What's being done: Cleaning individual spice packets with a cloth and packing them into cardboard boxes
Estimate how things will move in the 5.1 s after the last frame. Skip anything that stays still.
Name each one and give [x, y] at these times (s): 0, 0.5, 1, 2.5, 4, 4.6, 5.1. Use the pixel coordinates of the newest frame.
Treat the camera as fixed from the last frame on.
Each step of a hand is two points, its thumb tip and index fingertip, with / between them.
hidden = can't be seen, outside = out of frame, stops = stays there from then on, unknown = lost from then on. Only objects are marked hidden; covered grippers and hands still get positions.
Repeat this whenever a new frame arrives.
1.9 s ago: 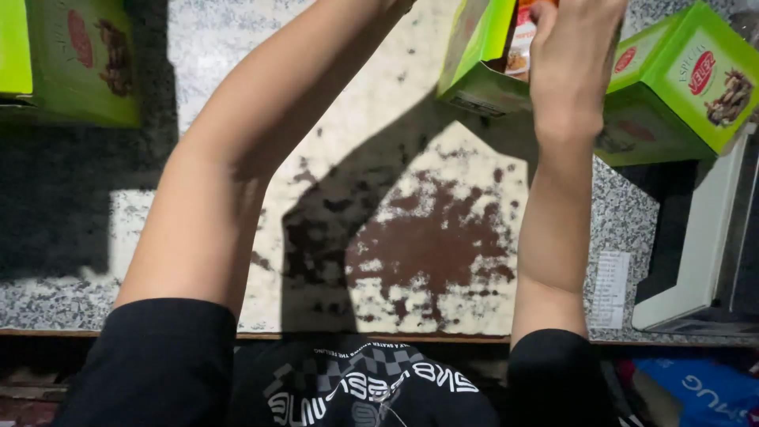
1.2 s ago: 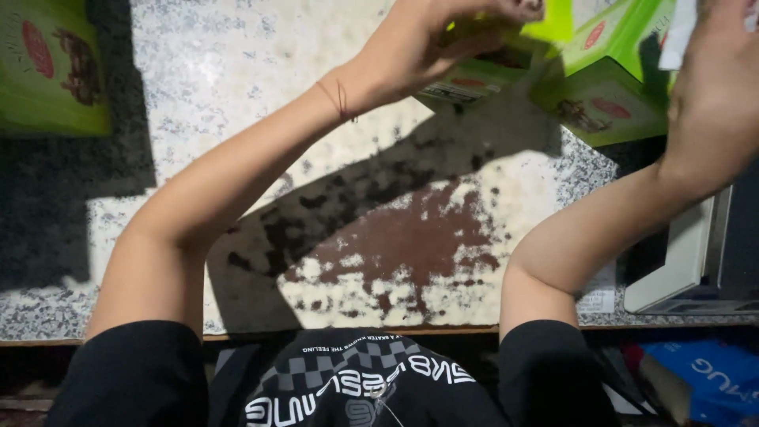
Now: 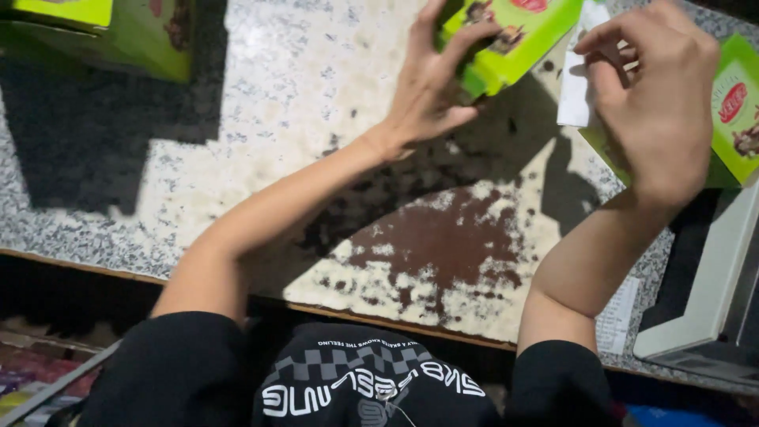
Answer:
green cardboard spice box: [510, 42] [308, 57] [64, 6] outside stops
green cardboard spice box: [717, 119] [717, 119] [717, 119] [679, 106] outside outside outside
white cloth: [578, 74] [437, 133] [277, 13] [461, 179] stops
left hand: [492, 106]/[491, 30] [349, 146]/[249, 78] [189, 55]/[74, 60] [453, 226]/[482, 191] [425, 86]/[426, 42] [424, 90]/[426, 43] [427, 91]/[431, 50]
right hand: [600, 52]/[582, 46] [436, 109]/[412, 60] outside [740, 109]/outside [487, 76]/outside [592, 11]/outside outside

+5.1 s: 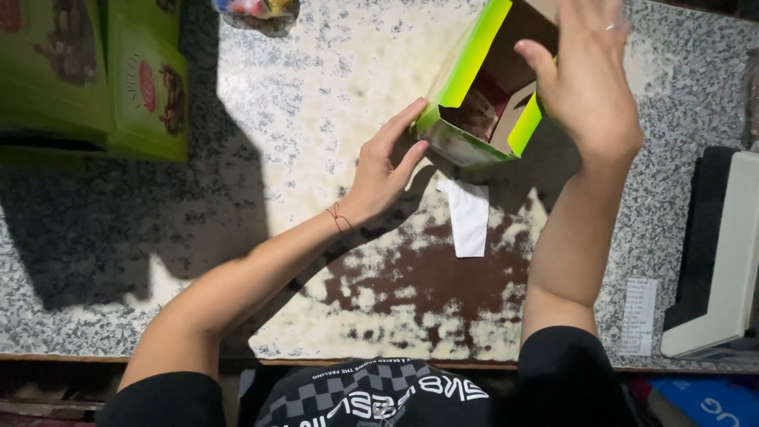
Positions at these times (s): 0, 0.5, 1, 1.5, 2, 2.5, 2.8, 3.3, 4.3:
green cardboard spice box: [489, 93] [522, 90] [499, 106] stops
red pimentón packet: hidden hidden hidden hidden [584, 60] [407, 62] [362, 58] [373, 90] [359, 68]
left hand: [426, 143]/[425, 104] [425, 147]/[428, 112] [426, 148]/[433, 119] [423, 147]/[434, 123] [414, 134]/[422, 109] [374, 102]/[431, 117] [355, 71]/[361, 84] [339, 69]/[355, 78] [395, 104]/[383, 84]
right hand: [520, 43]/outside [586, 28]/[581, 5] [523, 123]/[526, 111] [532, 93]/[526, 82] [664, 16]/[656, 48] [431, 45]/[436, 28] [347, 125]/[359, 114] [395, 93]/[396, 76] [525, 116]/[522, 98]

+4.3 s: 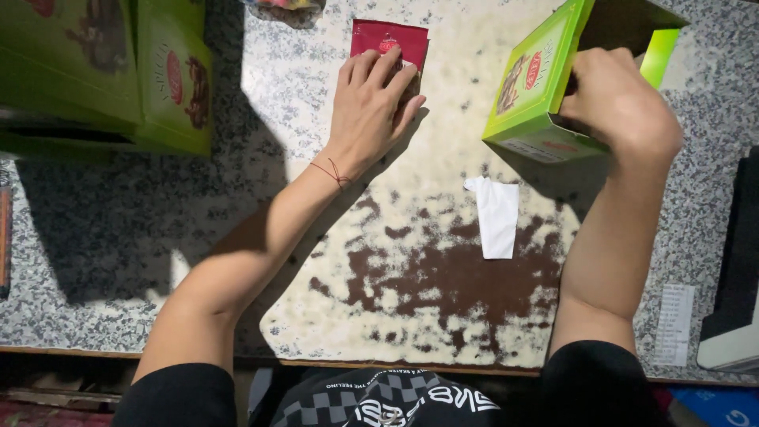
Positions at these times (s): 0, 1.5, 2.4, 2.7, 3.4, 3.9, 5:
red pimentón packet: [389, 57] [373, 58] stops
red pimentón packet: hidden hidden [401, 46] [435, 60] [455, 62] [444, 65] [444, 65]
left hand: [423, 96]/[411, 75] [429, 105]/[429, 92] [385, 61]/[383, 70] [410, 74]/[394, 29] [413, 84]/[412, 64] [421, 83]/[418, 58] [430, 102]/[426, 98]

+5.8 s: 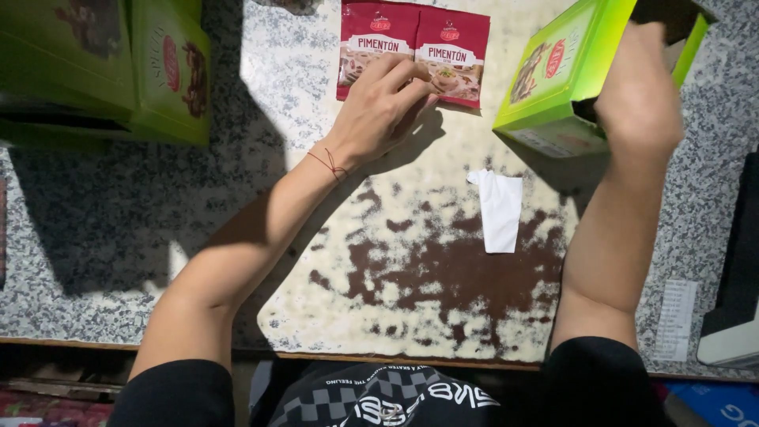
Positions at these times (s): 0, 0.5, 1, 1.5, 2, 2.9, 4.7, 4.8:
red pimentón packet: hidden [675, 49] [412, 35] [407, 47] [391, 65] stops
red pimentón packet: hidden hidden hidden hidden hidden hidden [646, 37] [533, 49]
left hand: [436, 98]/[431, 92] [423, 84]/[430, 84] [389, 67]/[411, 23] [378, 40]/[371, 7] [368, 46]/[352, 13] [379, 56]/[368, 25] [442, 108]/[429, 62] [450, 122]/[422, 55]
right hand: [605, 59]/[604, 60] outside/[716, 18] [424, 68]/[413, 50] [429, 68]/[427, 38] [415, 81]/[422, 52] [593, 85]/[589, 61] [701, 64]/[710, 42] [599, 42]/[577, 26]

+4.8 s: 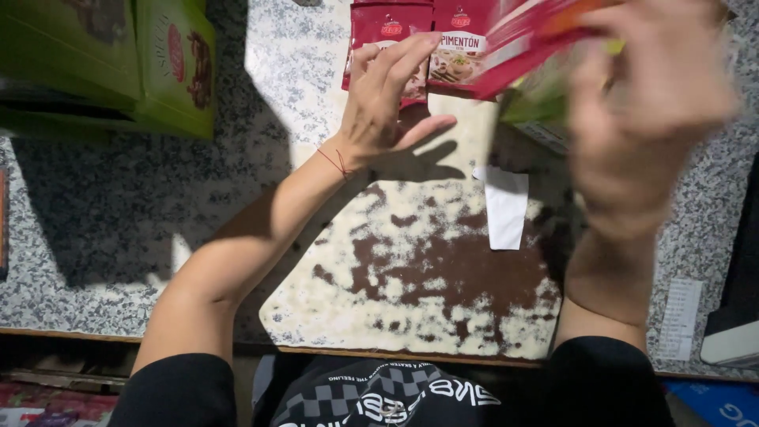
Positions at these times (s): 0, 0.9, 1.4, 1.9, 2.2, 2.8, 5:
red pimentón packet: [546, 38] [420, 41] [449, 42] [470, 62] [469, 70] [481, 76] [481, 76]
left hand: [455, 115]/[429, 45] [406, 63]/[400, 42] [425, 61]/[405, 45] [454, 96]/[425, 57] [453, 101]/[429, 59] [468, 152]/[457, 129] [469, 154]/[451, 138]
right hand: [612, 31]/[591, 15] [448, 57]/[458, 39] [468, 38]/[513, 4] [505, 61]/outside [485, 80]/outside [605, 81]/[601, 69] unknown

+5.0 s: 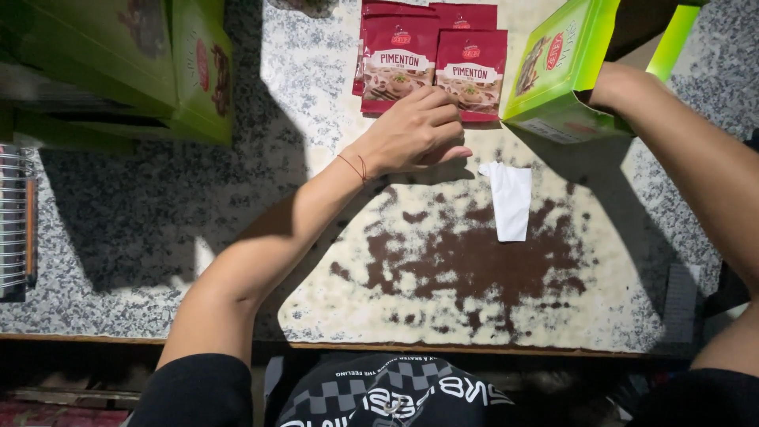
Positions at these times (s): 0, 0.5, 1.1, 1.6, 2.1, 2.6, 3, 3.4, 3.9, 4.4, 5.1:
green cardboard spice box: [587, 71] [599, 66] [614, 60] stops
white cloth: [510, 200] [510, 200] [510, 200] [510, 200] [509, 201] [529, 115] [403, 86] [394, 84] [449, 45] [402, 63] [403, 79]
red pimentón packet: hidden hidden [514, 63] [435, 76] [430, 74] [407, 55] [393, 43] [390, 36] [394, 48] [405, 45] [428, 64]
left hand: [469, 152]/[451, 137] [473, 151]/[453, 138] [436, 88]/[468, 83] [423, 75]/[423, 60] [413, 56]/[436, 65] [376, 26]/[432, 23] [362, 24]/[410, 33] [359, 19]/[407, 24] [363, 23]/[410, 19] [375, 31]/[408, 28] [358, 34]/[419, 58]

